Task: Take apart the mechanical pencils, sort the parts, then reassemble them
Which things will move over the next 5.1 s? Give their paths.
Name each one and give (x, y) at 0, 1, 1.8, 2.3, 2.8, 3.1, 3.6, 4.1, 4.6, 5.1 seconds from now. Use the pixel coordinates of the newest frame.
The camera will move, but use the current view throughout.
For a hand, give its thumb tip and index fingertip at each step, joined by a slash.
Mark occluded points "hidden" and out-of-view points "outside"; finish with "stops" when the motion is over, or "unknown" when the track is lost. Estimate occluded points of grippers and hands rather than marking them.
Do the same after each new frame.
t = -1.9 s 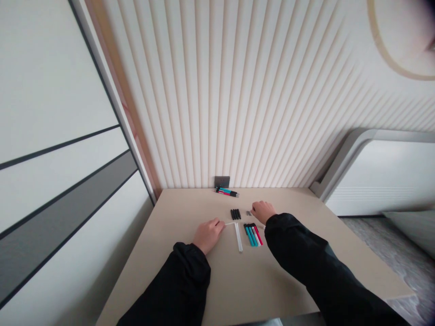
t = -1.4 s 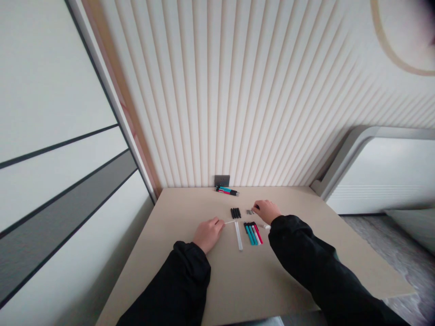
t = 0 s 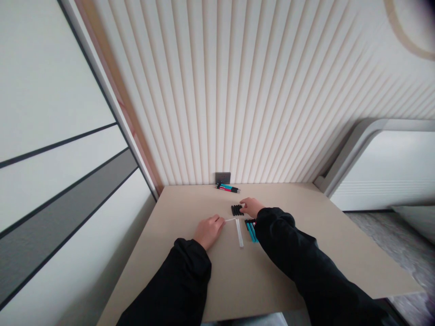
red pencil barrel with black end: hidden hidden hidden hidden (224, 216) (228, 214) (238, 217) (242, 214) (257, 209) (268, 231)
thin white refill tube: (230, 220) (238, 230) (234, 224) (234, 223) (239, 233) stops
left hand: (224, 223)/(223, 225) (231, 228)/(229, 227) (225, 223)/(227, 223) (226, 223)/(228, 223) (221, 211)/(224, 206) (224, 211)/(225, 208) (237, 221)/(238, 219) (237, 222)/(239, 219) (231, 216)/(233, 218) (234, 219)/(235, 220)
right hand: (241, 210)/(239, 204) (250, 236)/(248, 239) (235, 232)/(237, 234) (237, 231)/(238, 233) (233, 222)/(230, 216) (234, 222)/(231, 221) (240, 215)/(236, 216) (245, 212)/(241, 212) (258, 207)/(254, 207) (267, 233)/(266, 233)

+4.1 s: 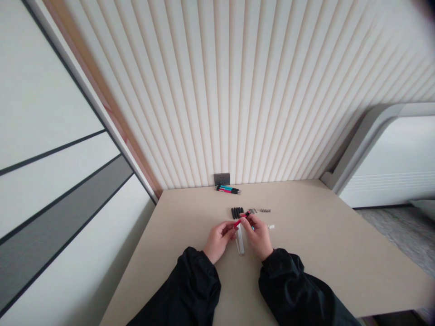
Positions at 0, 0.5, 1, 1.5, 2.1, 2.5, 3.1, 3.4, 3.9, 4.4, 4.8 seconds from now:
red pencil barrel with black end: (241, 220) (257, 214) (271, 237) (267, 235) (263, 229) stops
small white plastic clicker piece: hidden (231, 223) (233, 223) (233, 224) (239, 229) (239, 234) (272, 224) (276, 225) stops
left hand: (236, 229)/(238, 225) (229, 223)/(232, 224) (233, 226)/(234, 227) (233, 227)/(235, 228) (238, 232)/(241, 226) (241, 238)/(241, 220) (240, 239)/(245, 235) stops
right hand: (243, 219)/(240, 218) (258, 213)/(254, 211) (269, 239)/(269, 238) (273, 245)/(268, 239) (257, 243)/(250, 238) (244, 238)/(237, 233) (275, 226)/(272, 225) (279, 225)/(276, 225) (277, 226)/(274, 223) (269, 228)/(267, 222) (267, 227)/(266, 224)

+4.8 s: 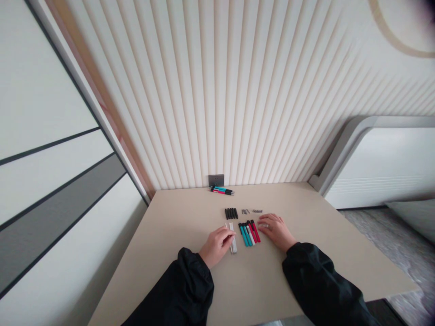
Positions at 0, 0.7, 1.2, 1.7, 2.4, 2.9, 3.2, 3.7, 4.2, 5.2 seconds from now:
red pencil barrel with black end: (220, 192) (220, 192) (218, 197) (216, 205) (230, 227) (230, 227) (231, 227) (233, 224) (232, 222) hidden
black grip sleeve: hidden hidden hidden (229, 208) (233, 231) stops
silver cone tip: hidden hidden hidden hidden hidden hidden hidden hidden (236, 226) (250, 216)
left hand: (234, 238)/(238, 238) (229, 231)/(232, 232) (228, 231)/(232, 232) (223, 230)/(230, 221) (228, 234)/(232, 230) (228, 234)/(231, 230) (226, 234)/(231, 230) stops
right hand: (260, 227)/(259, 225) (228, 196)/(229, 191) unknown

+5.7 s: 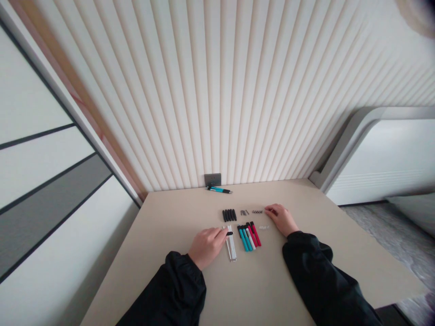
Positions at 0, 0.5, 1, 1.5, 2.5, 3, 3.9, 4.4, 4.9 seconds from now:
right hand: (267, 211)/(265, 211) (265, 214)/(262, 208) (264, 214)/(259, 211) (234, 232)/(237, 242) (232, 235)/(233, 246) (231, 238)/(229, 229) (232, 237)/(232, 235) stops

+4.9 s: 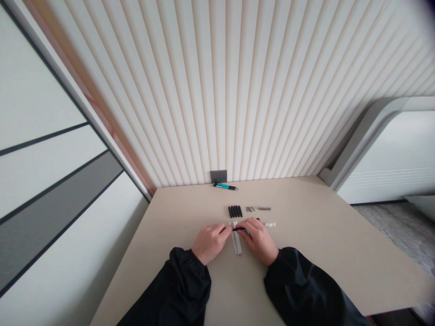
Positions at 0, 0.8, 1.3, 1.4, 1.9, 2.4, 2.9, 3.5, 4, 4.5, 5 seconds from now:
thin white refill tube: hidden (217, 213) (215, 212) (216, 212) (223, 219) (235, 230) (231, 225) (231, 225) (233, 229) (243, 230) (227, 233)
black grip sleeve: (239, 229) (248, 221) (238, 217) (236, 216) (228, 212) stops
small metal spring: hidden hidden hidden hidden hidden (239, 230) (252, 223) (253, 209) stops
left hand: (227, 232)/(231, 230) (211, 219)/(214, 219) (209, 218)/(212, 219) (209, 219)/(212, 220) (217, 224)/(220, 223) (228, 233)/(230, 233) (223, 229)/(227, 228) (223, 229)/(228, 228) (228, 234)/(231, 232) (217, 223)/(220, 220) (217, 224)/(222, 219)
right hand: (239, 231)/(235, 229) (246, 222)/(243, 218) (227, 212)/(226, 213) (228, 212)/(226, 213) (237, 224)/(235, 225) (243, 231)/(241, 231) (255, 223)/(254, 225) (256, 206)/(256, 211) (239, 231)/(238, 231) (250, 234)/(249, 238) (235, 249)/(233, 254)

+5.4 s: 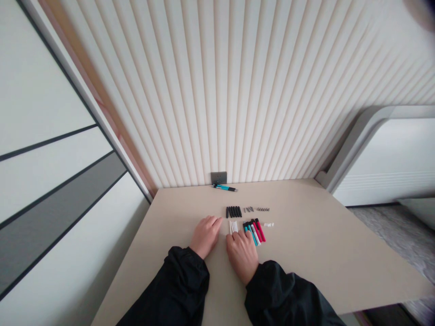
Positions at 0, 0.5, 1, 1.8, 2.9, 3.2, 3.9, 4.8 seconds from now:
red pencil barrel with black end: hidden hidden (219, 217) (229, 224) (274, 238) (264, 242) (240, 226) (242, 225)
thin white refill tube: (230, 228) (231, 237) (231, 237) (231, 237) hidden hidden hidden hidden
left hand: (217, 226)/(224, 221) (221, 225)/(226, 219) (219, 219)/(218, 212) (229, 227)/(231, 227) (240, 244)/(241, 245) (244, 250)/(246, 248) (240, 246)/(239, 246) (235, 234)/(234, 228)
right hand: (232, 240)/(230, 245) (230, 230)/(228, 222) (234, 227)/(232, 227) (240, 220)/(235, 215) (272, 223)/(268, 218) (258, 229)/(256, 226) (240, 226)/(240, 228) (239, 231)/(236, 232)

